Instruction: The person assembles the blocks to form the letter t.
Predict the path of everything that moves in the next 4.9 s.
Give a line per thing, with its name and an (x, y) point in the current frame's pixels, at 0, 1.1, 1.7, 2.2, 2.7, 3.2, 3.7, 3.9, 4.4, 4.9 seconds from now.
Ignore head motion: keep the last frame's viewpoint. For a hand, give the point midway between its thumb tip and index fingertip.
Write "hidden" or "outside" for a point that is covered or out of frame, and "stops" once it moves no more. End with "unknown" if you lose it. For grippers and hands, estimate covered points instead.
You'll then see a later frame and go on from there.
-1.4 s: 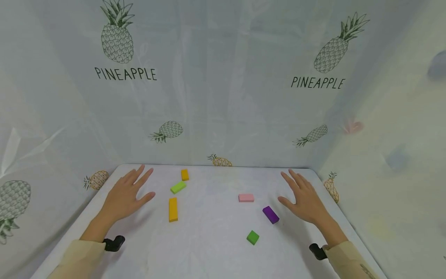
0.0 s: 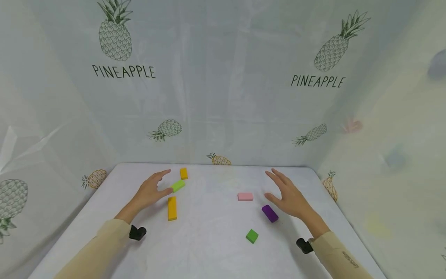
left hand: (169, 182) (178, 186) stops

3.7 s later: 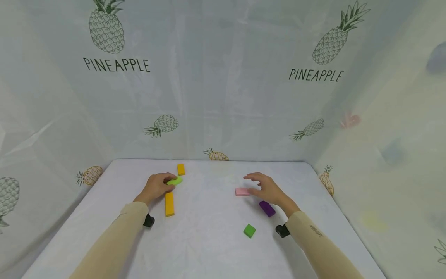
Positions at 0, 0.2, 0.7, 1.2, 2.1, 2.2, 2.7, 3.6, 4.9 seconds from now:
right hand: (248, 186) (248, 187) (247, 190) (246, 193) stops

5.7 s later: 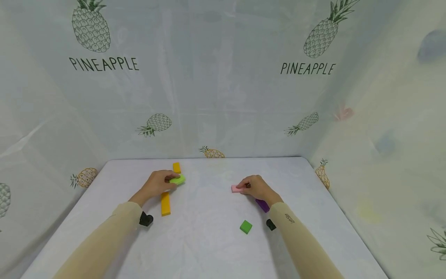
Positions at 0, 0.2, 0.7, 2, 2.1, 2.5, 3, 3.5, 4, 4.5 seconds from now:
light green block: (177, 180) (182, 181) (195, 186) (210, 196) stops
left hand: (177, 184) (182, 185) (195, 190) (211, 199) stops

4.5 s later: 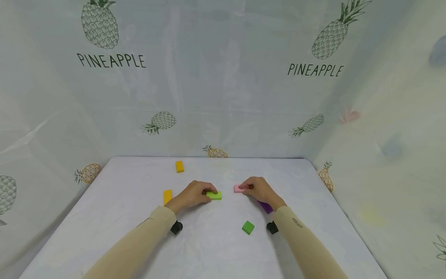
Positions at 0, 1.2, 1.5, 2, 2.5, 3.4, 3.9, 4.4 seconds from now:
pink block: (241, 188) (233, 194) (231, 194) stops
right hand: (243, 192) (235, 197) (232, 198) (230, 198) stops

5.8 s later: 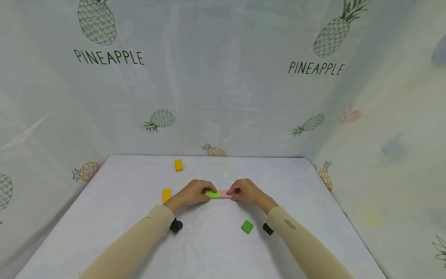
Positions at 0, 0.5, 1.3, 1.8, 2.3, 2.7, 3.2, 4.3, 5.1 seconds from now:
left hand: (214, 198) (214, 199) (213, 193) (202, 179) (186, 172) (178, 167) stops

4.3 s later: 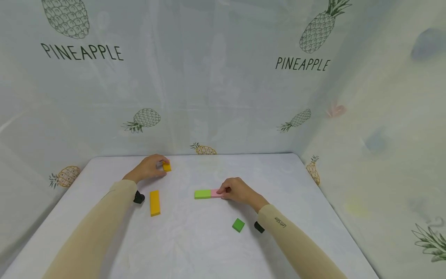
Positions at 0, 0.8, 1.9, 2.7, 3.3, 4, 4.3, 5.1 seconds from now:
short yellow block: (167, 166) (166, 166) (175, 170) (181, 174) (189, 176) (197, 178) (202, 179) (209, 182)
left hand: (165, 170) (165, 170) (175, 173) (182, 177) (189, 179) (199, 181) (203, 183) (210, 186)

